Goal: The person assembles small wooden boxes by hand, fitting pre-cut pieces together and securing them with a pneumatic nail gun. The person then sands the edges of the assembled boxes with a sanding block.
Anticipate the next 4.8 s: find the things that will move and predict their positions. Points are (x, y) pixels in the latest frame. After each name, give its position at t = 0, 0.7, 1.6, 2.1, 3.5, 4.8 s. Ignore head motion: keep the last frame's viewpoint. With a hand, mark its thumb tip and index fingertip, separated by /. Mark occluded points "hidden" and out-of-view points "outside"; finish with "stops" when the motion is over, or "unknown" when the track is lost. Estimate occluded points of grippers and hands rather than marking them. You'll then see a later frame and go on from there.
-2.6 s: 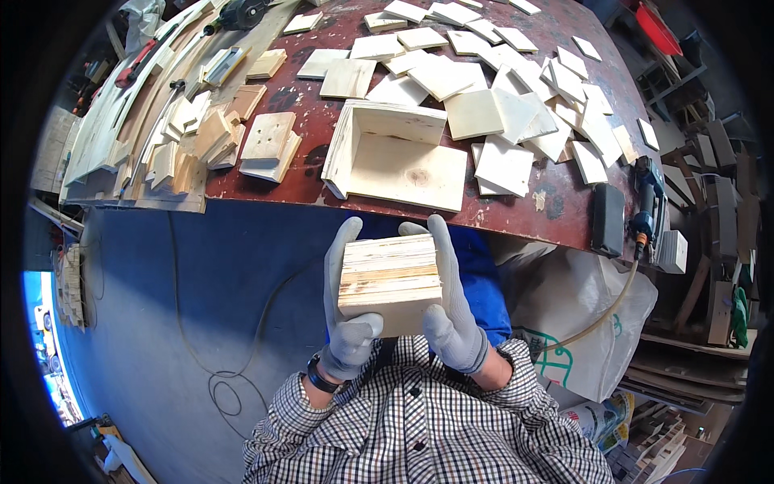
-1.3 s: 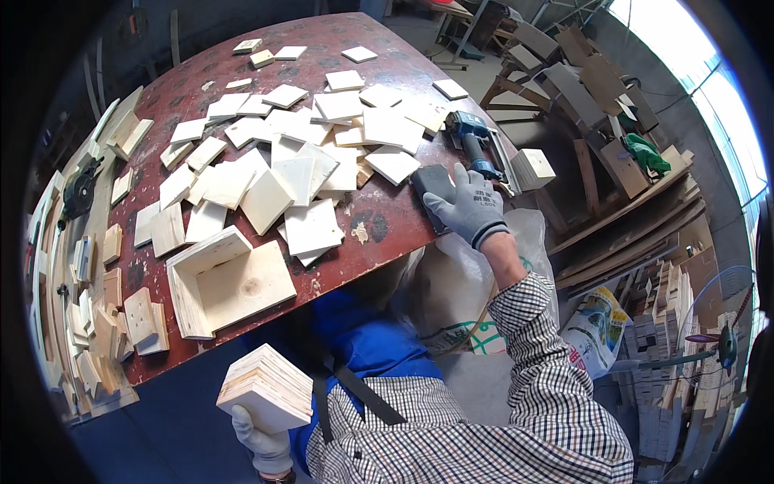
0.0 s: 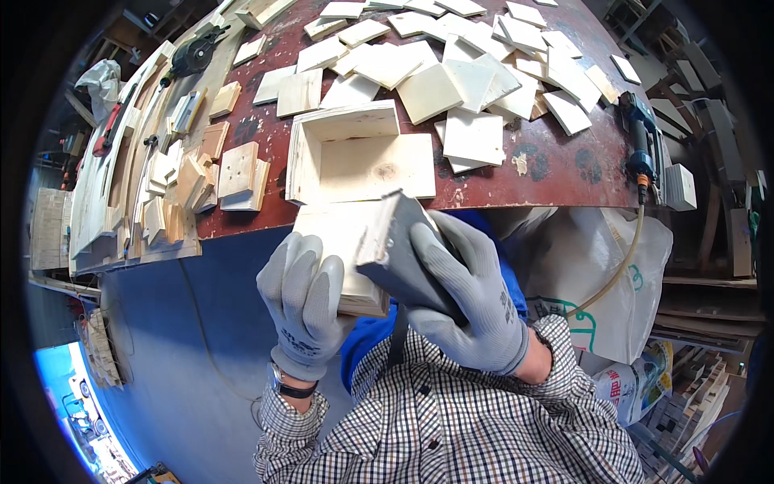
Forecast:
laminated plywood cube: (341, 254) (340, 271) (326, 277) (302, 265) (311, 312) (319, 294)
dark gray sanding block: (405, 257) (441, 222) (404, 236) (344, 274) (339, 272) (345, 235)
left hand: (374, 285)/(335, 260) (345, 297)/(346, 292) (332, 303)/(339, 301) (344, 304)/(319, 283) (369, 312)/(280, 264) (268, 304)/(309, 261)
right hand: (411, 318)/(416, 232) (442, 271)/(459, 195) (420, 287)/(422, 209) (370, 343)/(354, 260) (355, 320)/(324, 252) (368, 285)/(358, 198)

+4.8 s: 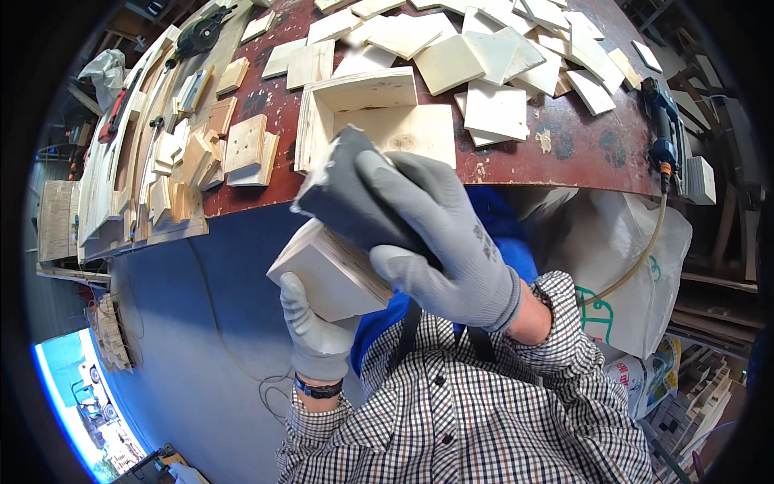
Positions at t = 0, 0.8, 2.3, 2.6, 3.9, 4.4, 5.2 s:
laminated plywood cube: (329, 272) (316, 235) (331, 267) (320, 236) (363, 249) (339, 211) (372, 253)
dark gray sanding block: (360, 200) (424, 231) (396, 195) (428, 251) (435, 213) (365, 228) (436, 187)
left hand: (274, 283)/(319, 237) (247, 259)/(297, 211) (285, 272)/(314, 238) (276, 262)/(306, 219) (392, 314)/(305, 212) (385, 249)/(331, 211) (372, 274)/(347, 225)
right hand: (383, 263)/(374, 165) (435, 281)/(438, 207) (399, 264)/(402, 162) (436, 299)/(436, 225) (436, 261)/(441, 190) (410, 278)/(374, 223) (448, 239)/(422, 201)

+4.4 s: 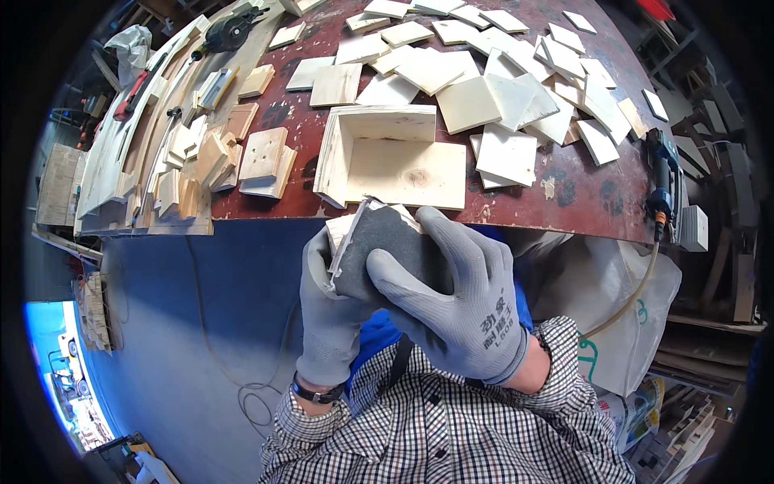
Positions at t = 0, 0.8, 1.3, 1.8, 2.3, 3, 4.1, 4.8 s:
laminated plywood cube: (353, 232) (380, 276) (370, 276) (341, 254) (335, 269) (302, 261) (339, 303) (321, 301)
dark gray sanding block: (381, 254) (450, 224) (460, 206) (467, 248) (425, 243) (373, 288) (437, 244) (392, 279)
left hand: (394, 275)/(344, 231) (379, 296)/(358, 246) (344, 296)/(349, 258) (299, 266)/(329, 236) (296, 279)/(325, 251) (281, 300)/(320, 257) (278, 300)/(329, 256) (315, 327)/(339, 265)
right hand: (416, 305)/(392, 252) (454, 272)/(438, 236) (455, 270)/(477, 181) (466, 306)/(484, 226) (433, 311)/(436, 238) (402, 337)/(380, 289) (435, 287)/(447, 223) (403, 335)/(416, 253)

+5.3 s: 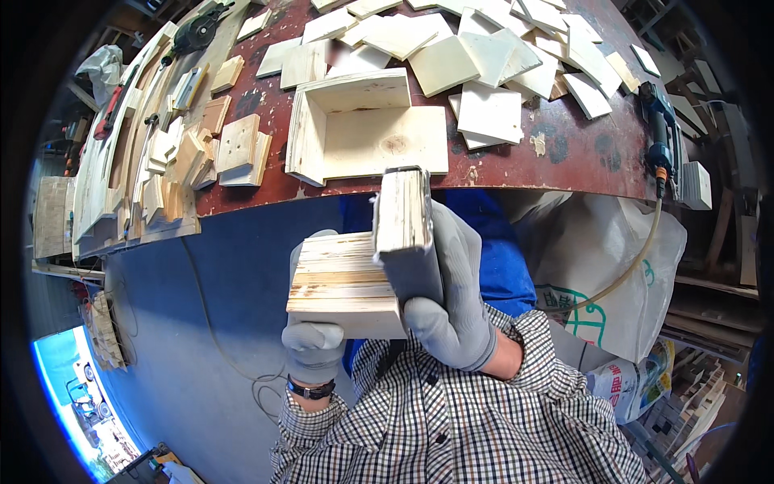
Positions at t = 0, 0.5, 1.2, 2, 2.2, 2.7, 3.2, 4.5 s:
laminated plywood cube: (346, 284) (360, 266) (338, 255) (361, 305) (385, 310) (380, 170) (369, 145) (359, 132)
dark gray sanding block: (408, 236) (432, 255) (412, 250) (395, 224) (413, 211) (571, 137) (574, 130) (573, 138)
left hand: (309, 333)/(318, 235) (391, 317)/(311, 234) (369, 288)/(310, 233) (393, 332)/(280, 255) (385, 311)/(332, 225) (360, 183)/(390, 172) (326, 149)/(385, 188) (334, 225)/(373, 248)
right hand: (410, 304)/(427, 216) (445, 263)/(426, 212) (419, 320)/(415, 243) (443, 258)/(397, 223) (460, 259)/(432, 238) (568, 165)/(576, 119) (574, 156)/(589, 116) (397, 350)/(392, 280)

